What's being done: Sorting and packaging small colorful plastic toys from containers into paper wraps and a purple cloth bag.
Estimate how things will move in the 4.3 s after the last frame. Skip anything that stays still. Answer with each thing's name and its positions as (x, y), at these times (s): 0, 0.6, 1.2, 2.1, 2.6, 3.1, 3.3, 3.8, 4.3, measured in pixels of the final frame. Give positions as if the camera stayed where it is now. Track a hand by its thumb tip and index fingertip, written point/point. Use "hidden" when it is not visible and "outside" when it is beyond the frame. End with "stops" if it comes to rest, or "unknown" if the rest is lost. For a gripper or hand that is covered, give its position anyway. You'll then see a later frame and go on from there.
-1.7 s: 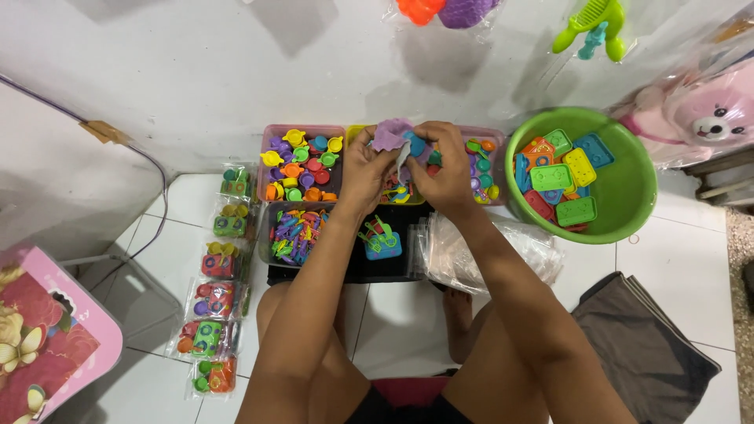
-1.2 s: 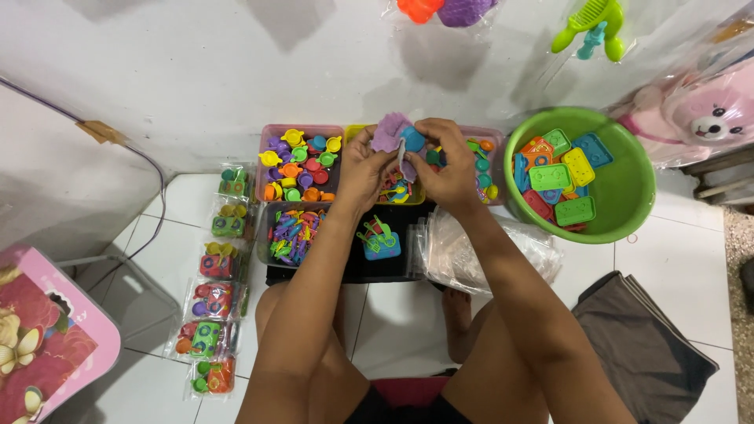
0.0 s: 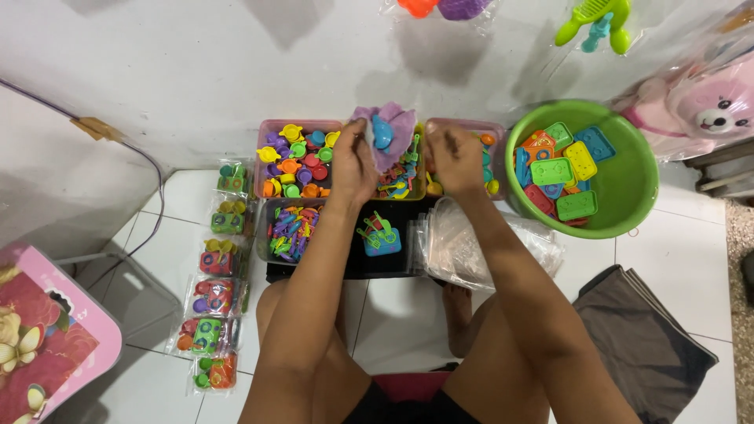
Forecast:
purple and white cloth: (389, 130) (415, 125) (412, 144) (417, 144) (396, 132) (403, 141) (405, 138) (408, 143) (399, 136)
small blue toy teapot: (382, 132) (384, 133) (395, 143) (402, 127) (389, 122) (393, 123) (395, 124) (401, 124) (407, 124)
left hand: (360, 115)/(365, 115) (382, 133)/(375, 121) (395, 132)/(392, 127) (401, 142)/(391, 117) (391, 137)/(384, 120) (392, 139)/(385, 121) (399, 148)/(395, 121) (410, 147)/(402, 128) (392, 137)/(389, 140)
right hand: (430, 126)/(429, 157) (459, 129)/(451, 125) (421, 148)/(421, 133) (425, 123)/(428, 125) (404, 138)/(405, 128) (416, 129)/(405, 130) (408, 137)/(410, 139) (411, 134)/(411, 143) (421, 125)/(421, 142)

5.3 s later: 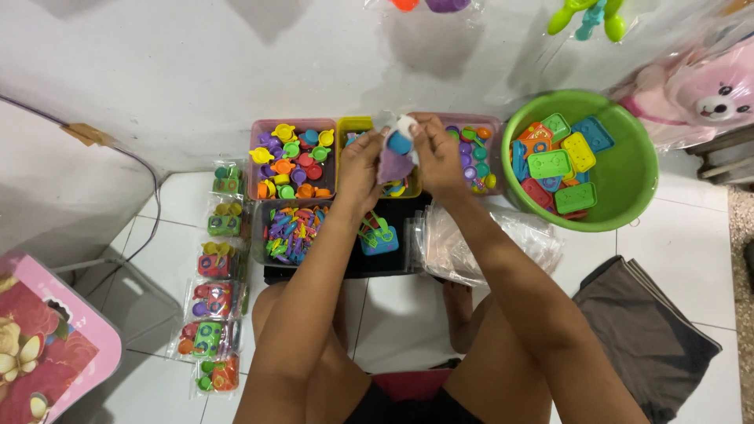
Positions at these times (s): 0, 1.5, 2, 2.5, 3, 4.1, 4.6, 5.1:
purple and white cloth: (397, 153) (407, 151) (403, 142) (416, 149) (415, 149) (422, 151) (414, 152) (410, 153)
left hand: (382, 133)/(386, 132) (416, 143)/(399, 129) (393, 124)/(391, 123) (423, 156)/(413, 126) (415, 152)/(404, 132) (424, 154)/(410, 131) (421, 155)/(400, 119) (422, 150)/(401, 121)
right hand: (415, 129)/(403, 145) (418, 122)/(407, 133) (401, 131)/(400, 139) (422, 121)/(407, 131) (412, 130)/(409, 141) (421, 124)/(418, 143) (412, 129)/(414, 154) (412, 127)/(411, 138)

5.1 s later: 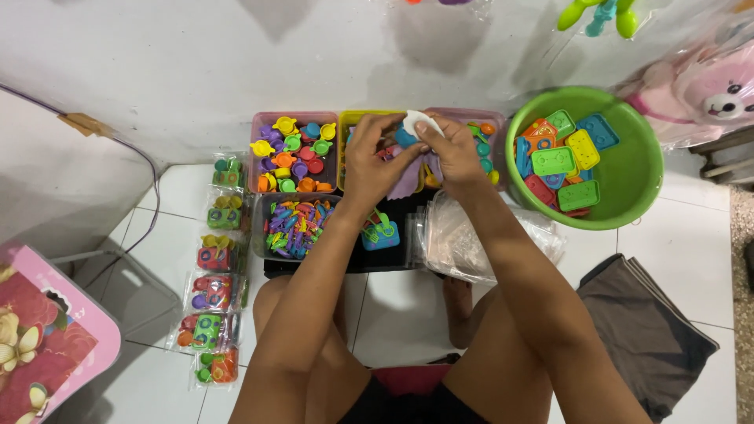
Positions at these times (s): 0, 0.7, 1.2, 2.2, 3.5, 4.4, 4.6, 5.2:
purple and white cloth: (415, 147) (414, 139) (420, 137) (396, 136) (411, 123) (425, 121) stops
small blue toy teapot: (405, 137) (397, 124) (411, 143) hidden hidden hidden (411, 130) (411, 133)
left hand: (427, 145)/(406, 115) (406, 128)/(398, 108) (405, 135)/(408, 131) (379, 123)/(389, 144) (396, 122)/(402, 136) (407, 135)/(408, 124) (410, 145)/(414, 122) (412, 148)/(415, 115)
right hand: (417, 121)/(416, 132) (416, 122)/(410, 127) (417, 121)/(411, 137) (387, 149)/(387, 144) (408, 130)/(405, 129) (417, 119)/(415, 128) (424, 119)/(421, 125) (424, 125)/(416, 126)

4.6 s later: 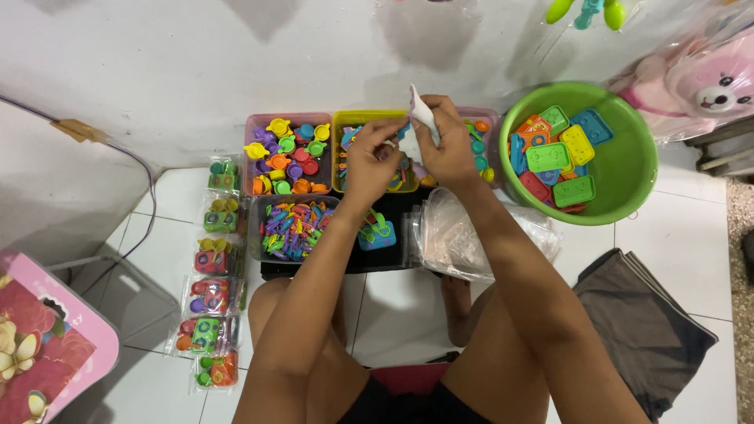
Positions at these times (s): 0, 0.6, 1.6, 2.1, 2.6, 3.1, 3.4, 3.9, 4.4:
purple and white cloth: (421, 120) (418, 119) (414, 117) (413, 120) (405, 130) (425, 109) (397, 114) (401, 119) (405, 127)
small blue toy teapot: (403, 130) (403, 132) (402, 129) (405, 121) (395, 127) (384, 120) (386, 118) (386, 122) (392, 129)
left hand: (403, 144)/(405, 122) (405, 147)/(406, 114) (406, 139)/(398, 125) (402, 134)/(399, 129) (389, 129)/(393, 137) (377, 120)/(378, 120) (392, 133)/(389, 129) (394, 132)/(376, 120) (399, 139)/(386, 107)
right hand: (415, 118)/(412, 124) (415, 124)/(407, 125) (417, 117)/(407, 125) (414, 122)/(406, 139) (401, 127)/(395, 138) (441, 106)/(421, 121) (409, 133)/(385, 137) (409, 132)/(400, 154) (404, 122)/(401, 112)

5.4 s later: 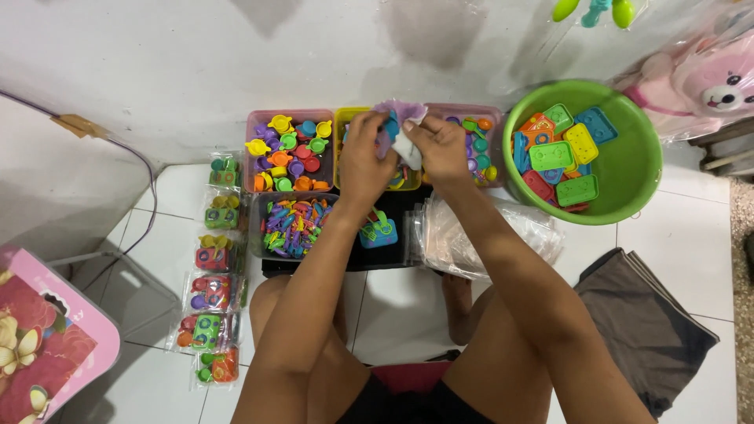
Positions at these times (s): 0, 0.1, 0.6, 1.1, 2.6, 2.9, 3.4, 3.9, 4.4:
purple and white cloth: (404, 127) (404, 130) (417, 131) (402, 134) (385, 135) (386, 142) (410, 148) (416, 149) (464, 135)
small blue toy teapot: (391, 126) (385, 124) (390, 125) (387, 121) (374, 139) (380, 141) (396, 125) (407, 129) (394, 196)
left hand: (391, 141)/(390, 115) (389, 138)/(380, 114) (398, 139)/(389, 108) (390, 140)/(388, 102) (373, 125)/(384, 147) (379, 122)/(389, 152) (401, 130)/(393, 117) (409, 142)/(411, 122) (388, 204)/(391, 196)
right hand: (404, 121)/(405, 127) (403, 126)/(401, 127) (427, 116)/(420, 128) (386, 145)/(403, 139) (376, 163)/(375, 151) (380, 160)/(397, 145) (410, 127)/(395, 115) (432, 111)/(417, 112) (493, 106)/(475, 105)

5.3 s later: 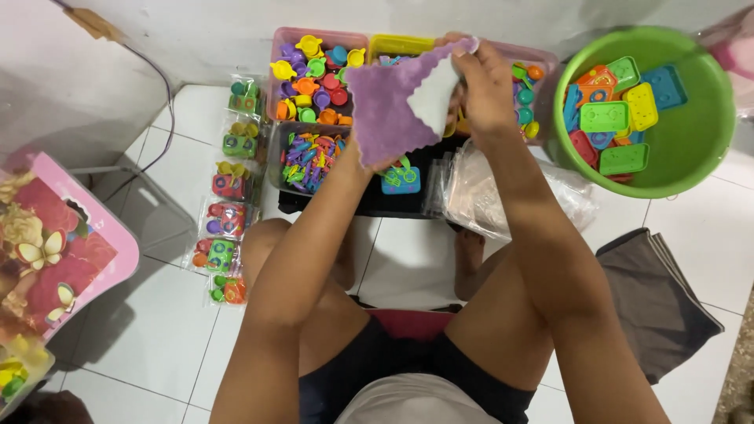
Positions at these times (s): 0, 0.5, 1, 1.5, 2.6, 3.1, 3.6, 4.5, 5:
purple and white cloth: (398, 104) (318, 66) (326, 68) (288, 53) (291, 52) (284, 53) (293, 55) (296, 55) (293, 48)
left hand: (403, 89)/(409, 84) (272, 30)/(306, 21) (308, 37)/(340, 42) (233, 31)/(257, 19) (235, 29)/(264, 18) (226, 30)/(252, 19) (236, 26)/(270, 11) (245, 30)/(272, 20) (236, 23)/(271, 9)
right hand: (459, 55)/(446, 39) (378, 135)/(377, 129) (334, 175)/(333, 153) (338, 140)/(340, 141) (309, 167)/(305, 152) (332, 138)/(329, 133) (326, 166)/(312, 159) (305, 166)/(305, 157) (334, 139)/(332, 126)

